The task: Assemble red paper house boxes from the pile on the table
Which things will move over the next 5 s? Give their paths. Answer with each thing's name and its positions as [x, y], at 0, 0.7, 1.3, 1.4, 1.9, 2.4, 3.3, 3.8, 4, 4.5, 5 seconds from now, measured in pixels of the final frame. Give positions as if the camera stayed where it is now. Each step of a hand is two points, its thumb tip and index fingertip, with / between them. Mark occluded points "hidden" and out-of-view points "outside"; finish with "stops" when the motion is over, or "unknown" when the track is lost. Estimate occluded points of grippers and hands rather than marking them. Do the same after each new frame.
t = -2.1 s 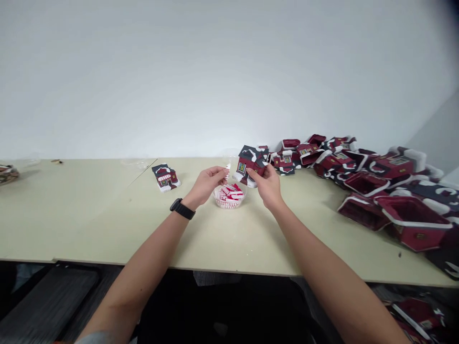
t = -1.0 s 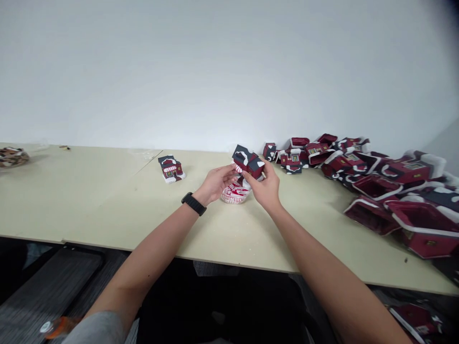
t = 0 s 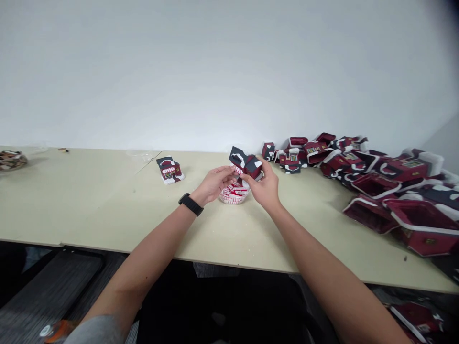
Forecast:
red paper house box: [245, 165] [246, 166] [241, 175] [242, 175] [248, 168] [233, 157] [71, 179] [40, 174] [12, 168] stops
red and white striped awning piece: [237, 170] [239, 168] [238, 174] [239, 174] [243, 166] [230, 157] [76, 180] [61, 180] [49, 179] hidden hidden
left hand: [237, 167]/[237, 171] [240, 166]/[233, 177] [245, 173]/[240, 168] [245, 174]/[240, 167] [246, 180]/[241, 166] [233, 165]/[225, 158] [85, 188]/[62, 193] unknown
right hand: [241, 173]/[251, 159] [239, 172]/[250, 162] [241, 175]/[245, 169] [242, 175]/[246, 170] [246, 170]/[250, 163] [257, 165]/[265, 151] [256, 166]/[263, 152] [254, 167]/[262, 153] [254, 166]/[263, 153] [250, 174]/[262, 158] [257, 172]/[266, 160]

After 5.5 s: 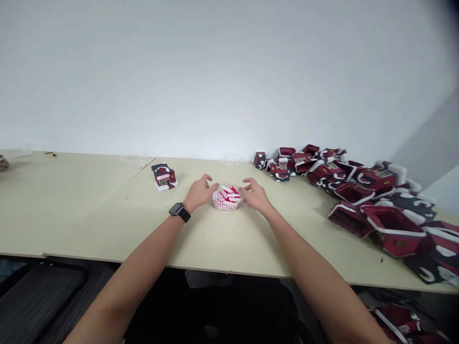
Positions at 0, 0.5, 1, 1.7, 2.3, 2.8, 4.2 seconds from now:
clear bowl of striped pieces: [227, 198] [229, 193] [230, 193] [228, 183] [227, 193] [218, 196] [216, 193]
left hand: [217, 184]/[214, 183] [219, 180]/[218, 184] [219, 185]/[218, 179] [216, 178]/[216, 172] [213, 183]/[216, 180] [212, 187]/[214, 187] [209, 180]/[212, 181]
right hand: [239, 189]/[241, 184] [242, 184]/[238, 186] [242, 182]/[239, 185] [243, 183]/[241, 177] [237, 187]/[235, 187] [229, 189]/[227, 184] [272, 166]/[270, 166]

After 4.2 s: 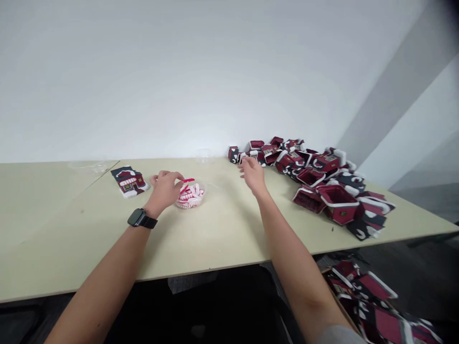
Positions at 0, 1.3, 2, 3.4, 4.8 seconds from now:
red paper house box: [339, 204] [341, 201] hidden [228, 176] [212, 190]
red and white striped awning piece: [188, 181] [190, 178] [187, 176] [182, 173] [208, 184]
left hand: [181, 182]/[185, 182] [185, 180]/[186, 181] [181, 175]/[187, 178] [177, 175]/[182, 172] [202, 186]/[208, 182]
right hand: [243, 161]/[241, 161] [332, 202]/[347, 187] unknown

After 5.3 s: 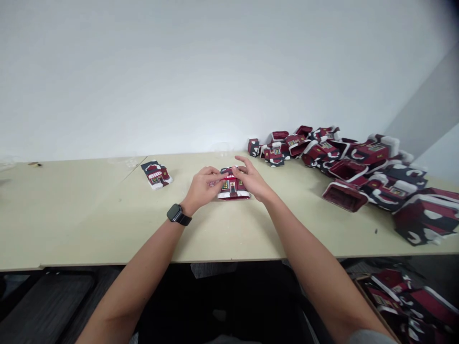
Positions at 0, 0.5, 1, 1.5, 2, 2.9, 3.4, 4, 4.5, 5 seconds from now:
red paper house box: [233, 183] [233, 182] [229, 181] [224, 180] [223, 181] [223, 181] [223, 182] [223, 181] [223, 181] [216, 191]
red and white striped awning piece: [229, 178] [228, 178] [225, 177] [220, 177] [220, 178] [219, 178] [219, 178] [219, 178] [219, 177] [211, 189]
left hand: [223, 180]/[230, 176] [225, 179]/[229, 176] [226, 177]/[216, 159] [224, 175]/[218, 164] [222, 177]/[217, 161] [223, 176]/[218, 164] [222, 176]/[219, 166] [221, 176]/[219, 167] [222, 174]/[219, 166] [215, 187]/[207, 177]
right hand: [229, 166]/[234, 158] [226, 173]/[233, 156] [224, 179]/[232, 152] [222, 173]/[223, 167] [220, 175]/[222, 167] [221, 176]/[223, 167] [220, 175]/[222, 168] [220, 175]/[220, 167] [221, 174]/[221, 167] [212, 188]/[210, 174]

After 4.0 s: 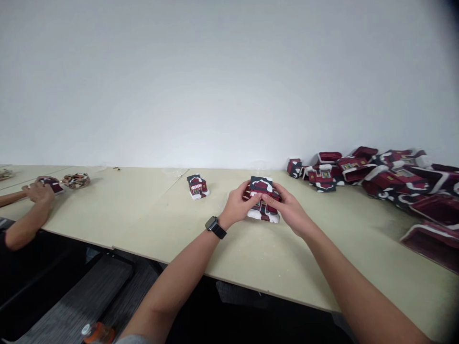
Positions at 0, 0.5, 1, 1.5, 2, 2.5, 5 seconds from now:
red paper house box: [263, 199] [263, 199] [256, 208] [133, 203] [110, 207] [102, 198] hidden
red and white striped awning piece: [259, 195] [259, 194] [251, 205] [137, 202] [122, 200] [105, 197] hidden
left hand: [261, 193]/[259, 184] [263, 192]/[259, 183] [257, 205]/[247, 193] [140, 201]/[119, 203] [121, 203]/[98, 210] [116, 201]/[110, 204] unknown
right hand: [261, 192]/[260, 185] [262, 192]/[261, 184] [254, 205]/[251, 190] [264, 193]/[255, 188] [260, 195]/[253, 193] [258, 196]/[252, 194] unknown

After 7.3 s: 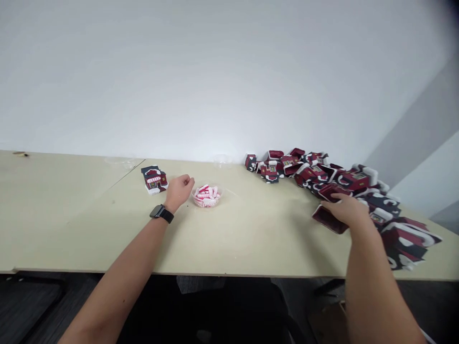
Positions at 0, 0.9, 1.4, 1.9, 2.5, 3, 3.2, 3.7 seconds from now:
red paper house box: [331, 216] [243, 192] [239, 192] [230, 172] [211, 175] [239, 172] [238, 173] [234, 175]
left hand: [191, 179]/[185, 188] [191, 181]/[186, 189] [192, 181]/[185, 190] [201, 180]/[199, 182] [206, 176]/[209, 175] [204, 188]/[203, 189] [204, 195]/[203, 196] [201, 184]/[200, 188]
right hand: [322, 200]/[328, 198] [242, 179]/[242, 180] [233, 190]/[246, 180] [224, 186]/[238, 164] [223, 182]/[231, 166] [237, 173]/[242, 172] [238, 172]/[241, 173] [232, 175]/[237, 174]

